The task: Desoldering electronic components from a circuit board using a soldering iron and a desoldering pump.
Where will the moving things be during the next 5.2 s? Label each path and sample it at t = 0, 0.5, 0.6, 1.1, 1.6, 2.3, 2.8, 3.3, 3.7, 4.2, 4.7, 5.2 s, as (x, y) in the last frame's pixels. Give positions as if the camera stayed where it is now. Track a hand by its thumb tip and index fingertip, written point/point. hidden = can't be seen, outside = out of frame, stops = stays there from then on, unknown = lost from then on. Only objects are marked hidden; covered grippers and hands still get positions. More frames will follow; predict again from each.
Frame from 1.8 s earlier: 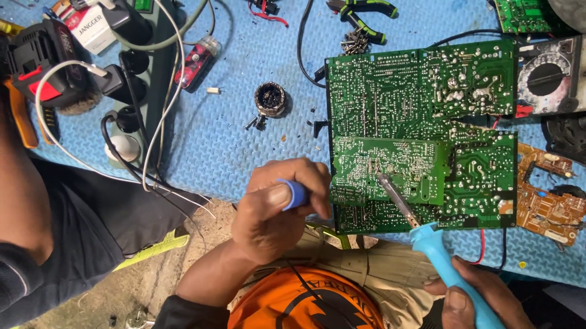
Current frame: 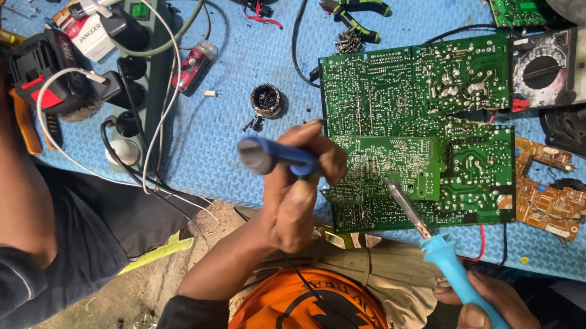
light blue soldering iron: (444, 259) (439, 248) (438, 248) (434, 245) (433, 245) (433, 246) (430, 247) (448, 268) (438, 252) (436, 247) stops
blue desoldering pump: (298, 164) (276, 166) (278, 166) (271, 175) (279, 189) (357, 151) (376, 154) (319, 164) (280, 169) (282, 173) (286, 175) (306, 190)
left hand: (305, 183)/(318, 131) (277, 186)/(287, 139) (279, 186)/(291, 139) (254, 173)/(293, 179) (264, 197)/(307, 204) (363, 176)/(378, 121) (378, 178)/(401, 137) (328, 184)/(344, 144) (283, 192)/(297, 163) (273, 194)/(307, 170) (260, 190)/(317, 188) (299, 193)/(328, 203)
right hand: (478, 319)/(473, 276) (465, 301)/(467, 259) (463, 293)/(467, 257) (458, 290)/(456, 254) (457, 288)/(455, 257) (457, 291)/(454, 258) (453, 293)/(449, 261) (473, 316)/(470, 285) (464, 303)/(467, 265) (466, 292)/(465, 257) (467, 291)/(463, 256) (463, 285)/(463, 258)

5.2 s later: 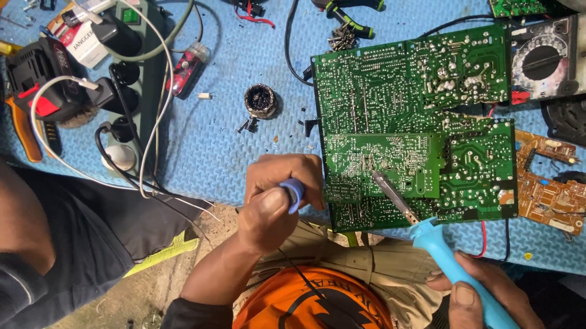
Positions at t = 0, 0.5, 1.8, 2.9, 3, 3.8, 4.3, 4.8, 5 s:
light blue soldering iron: (433, 244) (430, 244) (439, 255) (434, 241) (435, 241) (433, 244) (433, 244) (447, 274) (446, 265)
blue desoldering pump: (292, 194) (342, 154) (278, 168) (270, 188) (273, 191) (358, 154) (378, 152) (345, 168) (280, 155)
left hand: (283, 198)/(317, 206) (348, 178)/(367, 133) (287, 189)/(295, 147) (244, 204)/(299, 199) (250, 204)/(303, 203) (363, 179)/(384, 127) (375, 177)/(401, 124) (345, 185)/(375, 143) (295, 177)/(292, 128)
right hand: (460, 285)/(461, 257) (456, 288)/(455, 256) (468, 312)/(467, 271) (464, 282)/(461, 253) (463, 282)/(461, 253) (459, 288)/(456, 256) (460, 290)/(454, 256) (516, 322)/(511, 287) (475, 327)/(472, 281)

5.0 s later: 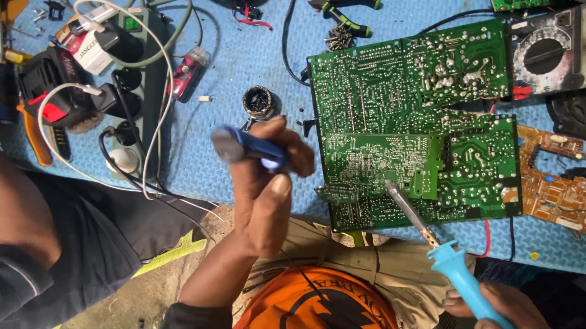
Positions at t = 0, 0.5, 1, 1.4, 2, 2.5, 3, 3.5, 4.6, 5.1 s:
light blue soldering iron: (452, 266) (451, 212) (453, 188) (455, 189) (396, 190) (268, 130) (270, 133) (265, 134) (465, 246) (440, 242)
blue desoldering pump: (271, 156) (291, 162) (301, 177) (301, 175) (241, 181) (221, 127) (225, 124) (226, 125) (267, 176) (295, 197)
left hand: (287, 178)/(282, 130) (317, 180)/(310, 161) (328, 189)/(320, 169) (329, 187)/(323, 165) (263, 179)/(255, 163) (246, 128)/(217, 88) (252, 127)/(227, 89) (253, 126)/(229, 88) (297, 183)/(286, 148) (327, 210)/(315, 175)
right hand: outside/(479, 282) (439, 250)/(449, 240) (438, 220)/(451, 215) (440, 224)/(455, 215) (415, 236)/(423, 203) (277, 146)/(273, 120) (277, 143)/(274, 122) (268, 143)/(262, 127) (498, 272)/(466, 269) (469, 273)/(475, 253)

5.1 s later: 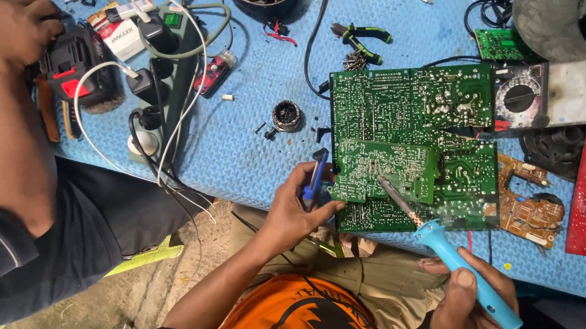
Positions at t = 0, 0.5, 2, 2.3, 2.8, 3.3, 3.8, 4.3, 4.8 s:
blue desoldering pump: (310, 192) (313, 192) (312, 196) (315, 197) (315, 196) (316, 196) (315, 196) (305, 186) (283, 206)
left hand: (340, 205)/(331, 174) (341, 202)/(332, 172) (338, 202)/(331, 183) (343, 202)/(331, 193) (344, 203)/(333, 190) (344, 203)/(333, 187) (344, 203)/(334, 184) (308, 188)/(322, 182) (272, 214)/(303, 229)

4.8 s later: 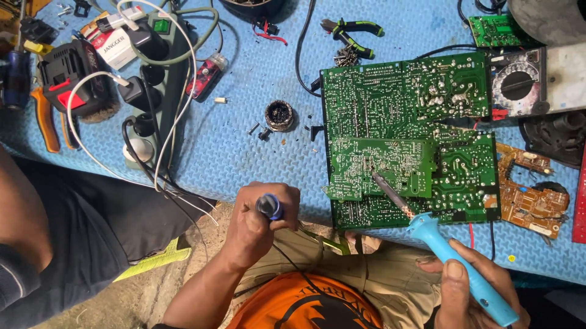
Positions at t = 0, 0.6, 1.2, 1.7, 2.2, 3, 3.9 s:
light blue soldering iron: (430, 235) (429, 236) (427, 237) (428, 237) (442, 270) (433, 237) (427, 231)
blue desoldering pump: (270, 207) (281, 207) (353, 153) (366, 148) (403, 158) (275, 171) (274, 177)
left hand: (255, 216)/(293, 229) (279, 212)/(291, 206) (362, 174)/(366, 123) (373, 171)/(379, 115) (397, 176)/(421, 139) (280, 189)/(285, 145) (246, 174)/(292, 187)
right hand: (454, 256)/(459, 242) (451, 258)/(459, 239) (447, 262)/(455, 243) (448, 262)/(452, 245) (464, 309)/(454, 289) (453, 263)/(455, 245) (450, 254)/(455, 237)

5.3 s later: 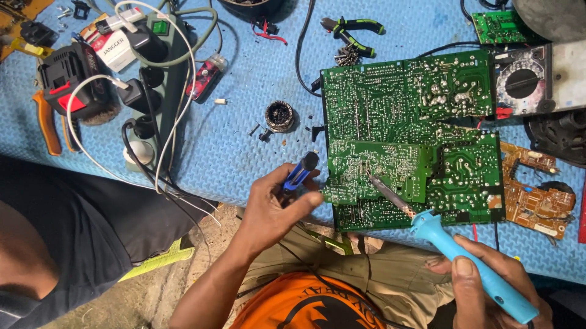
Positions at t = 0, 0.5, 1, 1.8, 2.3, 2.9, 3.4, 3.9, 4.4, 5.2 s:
light blue soldering iron: (433, 232) (431, 231) (429, 232) (429, 232) (443, 251) (431, 238) (431, 237) (431, 240) (426, 239) (429, 229)
blue desoldering pump: (292, 183) (264, 180) (261, 167) (364, 146) (391, 154) (277, 151) (282, 161) (296, 163) (303, 168) (289, 160)
left hand: (316, 194)/(316, 187) (253, 183)/(280, 203) (261, 177)/(273, 167) (370, 170)/(380, 113) (385, 177)/(404, 137) (287, 167)/(282, 121) (294, 169)/(296, 135) (314, 174)/(312, 146) (322, 181)/(321, 151) (289, 169)/(308, 176)
right hand: (458, 255)/(462, 238) (455, 252)/(458, 235) (452, 253)/(454, 238) (453, 253)/(453, 237) (464, 291)/(462, 260) (450, 268)/(455, 246) (451, 271)/(457, 239) (456, 283)/(455, 244) (445, 268)/(450, 244) (451, 248)/(461, 229)

